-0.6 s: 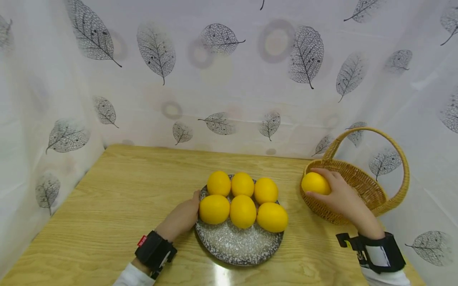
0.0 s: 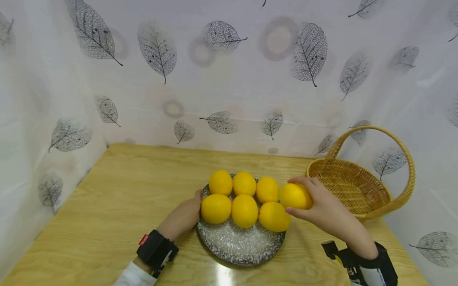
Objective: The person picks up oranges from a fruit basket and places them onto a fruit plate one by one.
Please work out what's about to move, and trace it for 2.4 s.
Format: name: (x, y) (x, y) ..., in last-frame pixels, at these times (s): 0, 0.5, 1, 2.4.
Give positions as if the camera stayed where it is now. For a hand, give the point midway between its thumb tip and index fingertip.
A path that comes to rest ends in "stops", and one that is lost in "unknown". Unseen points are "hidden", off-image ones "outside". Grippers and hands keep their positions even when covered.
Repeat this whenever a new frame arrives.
orange: (295, 196) (272, 209) (253, 225) (236, 241)
right hand: (286, 195) (264, 210) (244, 226) (229, 244)

